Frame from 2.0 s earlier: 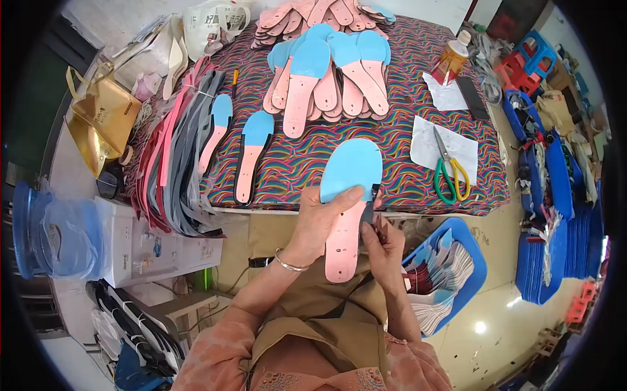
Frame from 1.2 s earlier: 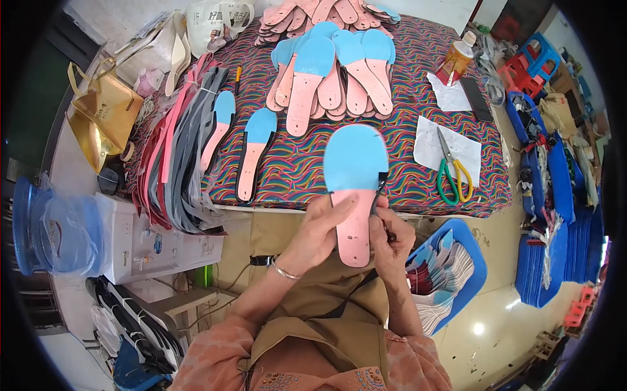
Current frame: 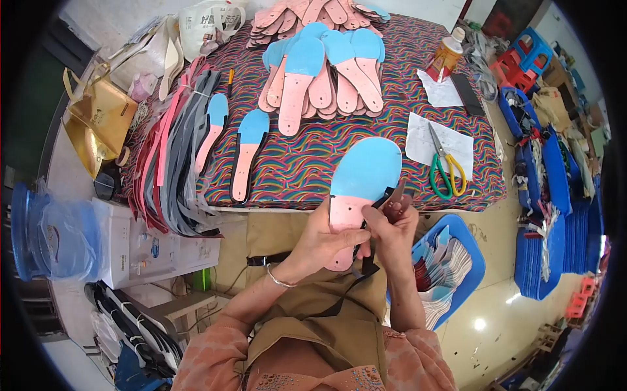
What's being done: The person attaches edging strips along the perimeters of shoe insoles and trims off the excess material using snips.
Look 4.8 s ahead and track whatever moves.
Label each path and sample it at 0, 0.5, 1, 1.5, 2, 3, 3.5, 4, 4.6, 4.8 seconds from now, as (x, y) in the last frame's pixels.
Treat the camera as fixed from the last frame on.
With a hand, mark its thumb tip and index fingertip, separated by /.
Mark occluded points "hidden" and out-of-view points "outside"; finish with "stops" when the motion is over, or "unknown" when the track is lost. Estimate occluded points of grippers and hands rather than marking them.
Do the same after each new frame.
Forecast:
pink and blue insole: (355, 200) (355, 202) (300, 169) (288, 177) (306, 185) (295, 251) (307, 253) (319, 232) (309, 225) (312, 230)
black and grey edging strip: (368, 259) (364, 256) (352, 237) (356, 230) (379, 216) (351, 248) (357, 233) (343, 226) (344, 233) (349, 230)
small brown-handled snips: (397, 200) (393, 203) (368, 256) (373, 252) (399, 232) (415, 227) (418, 244) (375, 221) (388, 243) (394, 233)
left hand: (368, 233)/(369, 214) (363, 229)/(365, 212) (327, 181)/(332, 165) (307, 177)/(315, 171) (342, 251)/(349, 235) (292, 252)/(296, 242) (334, 252)/(344, 231) (331, 199)/(349, 182) (291, 176)/(298, 170) (294, 170)/(306, 173)
right hand: (367, 208)/(376, 217) (362, 207)/(371, 205) (378, 250)/(368, 227) (342, 248)/(345, 233) (373, 226)/(372, 221) (386, 241)/(392, 237) (376, 251)/(381, 241) (339, 221)/(339, 214) (351, 242)/(347, 231) (353, 237)/(349, 225)

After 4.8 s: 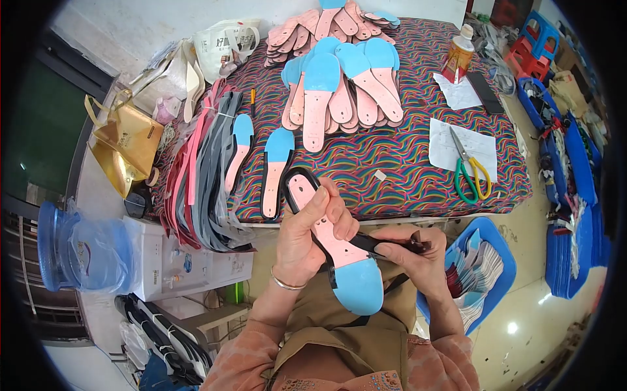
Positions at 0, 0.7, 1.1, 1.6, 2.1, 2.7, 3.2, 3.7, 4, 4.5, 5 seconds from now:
pink and blue insole: (336, 244) (346, 236) (327, 221) (315, 214) (258, 206) (339, 219) (342, 227) (333, 226) (331, 227) (335, 226) (342, 225)
black and grey edging strip: (370, 243) (379, 239) (366, 227) (373, 237) (389, 222) (422, 173) stops
small brown-handled snips: (416, 243) (395, 246) (394, 227) (393, 255) (494, 242) (420, 195) (376, 220) (397, 208) (388, 241) (393, 227) (385, 225)
left hand: (317, 189)/(329, 191) (366, 227)/(362, 215) (351, 214)/(357, 203) (342, 206)/(346, 199) (244, 171)/(251, 177) (329, 185)/(338, 188) (334, 196)/(343, 197) (351, 210)/(357, 203) (359, 222)/(361, 213) (358, 219)/(360, 214) (359, 219)/(366, 214)
right hand: (377, 249)/(373, 238) (371, 239)/(375, 236) (372, 232)/(372, 223) (386, 250)/(375, 233) (478, 245)/(478, 244) (427, 188)/(410, 183) (378, 222)/(371, 224) (383, 221)/(381, 225) (365, 248)/(374, 243) (367, 239)/(371, 242) (369, 242)/(361, 236)

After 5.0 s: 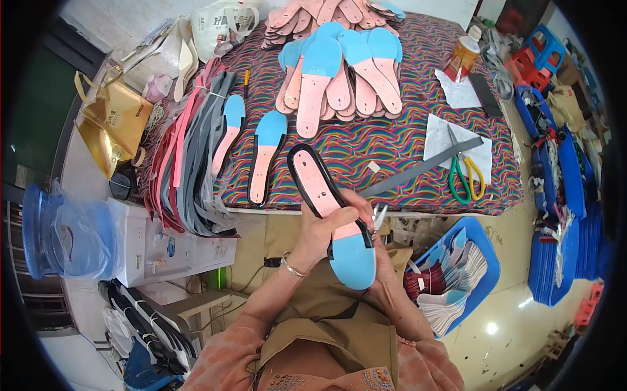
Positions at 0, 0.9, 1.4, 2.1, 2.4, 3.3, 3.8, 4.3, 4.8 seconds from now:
pink and blue insole: (336, 217) (350, 247) (344, 240) (260, 148) (257, 144) stops
pink and blue insole: (315, 84) (315, 84) (315, 84) (315, 84) (315, 84) (315, 81) (324, 125) (335, 214) (339, 215)
black and grey edging strip: (421, 169) (421, 169) (421, 169) (413, 169) (406, 173) (395, 181) (447, 202) (365, 202) (361, 211)
small brown-handled snips: (378, 219) (411, 177) (394, 185) (398, 195) (374, 192) (472, 199) (475, 223) (397, 209) (397, 221)
left hand: (354, 211)/(361, 207) (339, 234)/(389, 242) (353, 220)/(372, 223) (252, 159)/(242, 151) (275, 175)/(272, 165) (326, 96)/(304, 71) (330, 108)/(322, 97) (339, 204)/(342, 195) (343, 208)/(346, 198)
right hand: (360, 235)/(353, 229) (396, 180)/(385, 179) (368, 189)/(370, 196) (389, 192)/(387, 184) (377, 192)/(375, 182) (449, 192)/(439, 189) (453, 204)/(450, 193) (366, 215)/(368, 194) (368, 218)/(367, 205)

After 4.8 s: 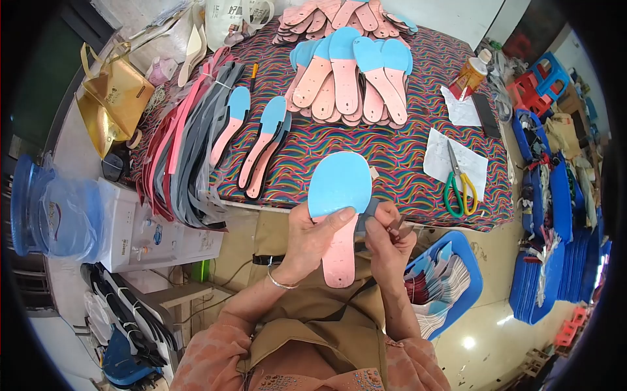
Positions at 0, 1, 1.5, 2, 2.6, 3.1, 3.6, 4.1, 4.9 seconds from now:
pink and blue insole: (340, 218) (343, 217) (347, 207) (350, 205) (336, 168) (359, 203) (356, 204) (292, 168) (284, 220)
black and grey edging strip: (367, 215) (370, 216) (369, 217) (368, 218) (357, 222) (363, 262) (355, 262) (339, 249) (359, 240)
small brown-handled snips: (398, 228) (401, 229) (396, 215) (379, 240) (389, 227) (399, 214) (392, 213) (350, 277) (371, 256)
left hand: (348, 211)/(351, 201) (352, 210)/(354, 199) (360, 196)/(363, 189) (366, 199)/(368, 192) (340, 173)/(355, 185) (373, 235)/(375, 223) (368, 229)/(369, 229) (308, 165)/(321, 174) (345, 263)/(356, 206)
right hand: (370, 223)/(371, 210) (374, 215)/(374, 205) (377, 206)/(377, 197) (361, 233)/(359, 231) (356, 244)/(357, 242) (373, 210)/(384, 223) (361, 220)/(368, 203) (352, 259)/(349, 239) (366, 243)/(365, 235)

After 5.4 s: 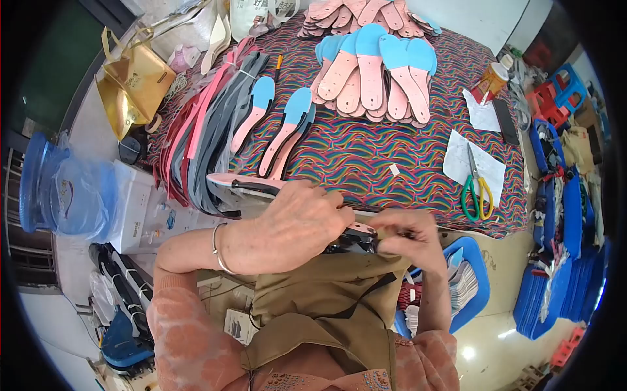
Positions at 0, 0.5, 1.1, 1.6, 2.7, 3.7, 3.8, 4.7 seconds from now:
pink and blue insole: (292, 200) (298, 229) (351, 237) (354, 233) (358, 228) (344, 202) (338, 195) (342, 207)
black and grey edging strip: (358, 240) (381, 236) (375, 242) (409, 219) (381, 225) (380, 222) (384, 251) (374, 199)
small brown-handled snips: (407, 235) (451, 220) (402, 237) (480, 226) (421, 232) (400, 243) (397, 244) (374, 211)
left hand: (329, 231)/(339, 219) (331, 242)/(333, 231) (367, 205)/(381, 195) (372, 237)/(376, 223) (355, 193)/(363, 193) (367, 196)/(381, 192) (364, 189)/(375, 190) (336, 170)/(346, 175)
right hand: (381, 245)/(378, 226) (415, 232)/(424, 225) (372, 234)/(372, 225) (442, 216)/(448, 210) (387, 232)/(394, 216) (375, 234)/(380, 221) (373, 245)/(376, 231) (380, 217)/(374, 212)

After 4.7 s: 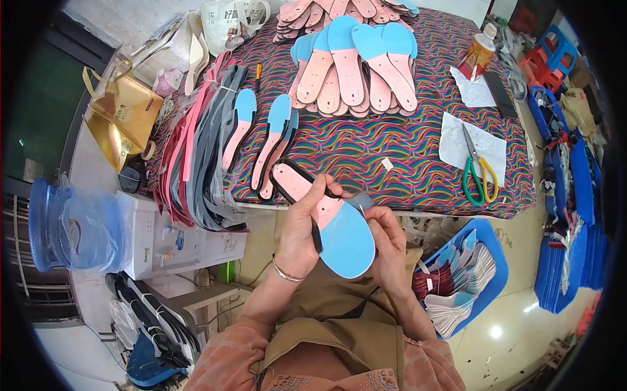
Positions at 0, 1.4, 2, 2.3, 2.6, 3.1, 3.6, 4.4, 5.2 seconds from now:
pink and blue insole: (328, 215) (332, 220) (360, 240) (360, 252) (364, 253) (365, 254) (367, 250) (366, 245) (369, 250)
black and grey edging strip: (361, 202) (376, 192) stops
small brown-handled snips: (363, 214) (388, 237) (399, 221) (405, 210) (406, 213) (408, 216) (409, 216) (407, 213) (418, 176)
left hand: (317, 178)/(329, 181) (353, 214)/(366, 215) (381, 244)/(391, 235) (381, 257)/(388, 254) (383, 259)/(386, 253) (390, 262)/(391, 260) (391, 259)/(392, 256) (387, 248)/(389, 247) (338, 250)/(395, 276)
right hand: (370, 220)/(364, 215) (367, 238)/(376, 236) (392, 200)/(391, 204) (374, 213)/(385, 215) (374, 218)/(383, 224) (386, 212)/(391, 217) (381, 216)/(388, 220) (382, 213)/(388, 212) (403, 176)/(393, 184)

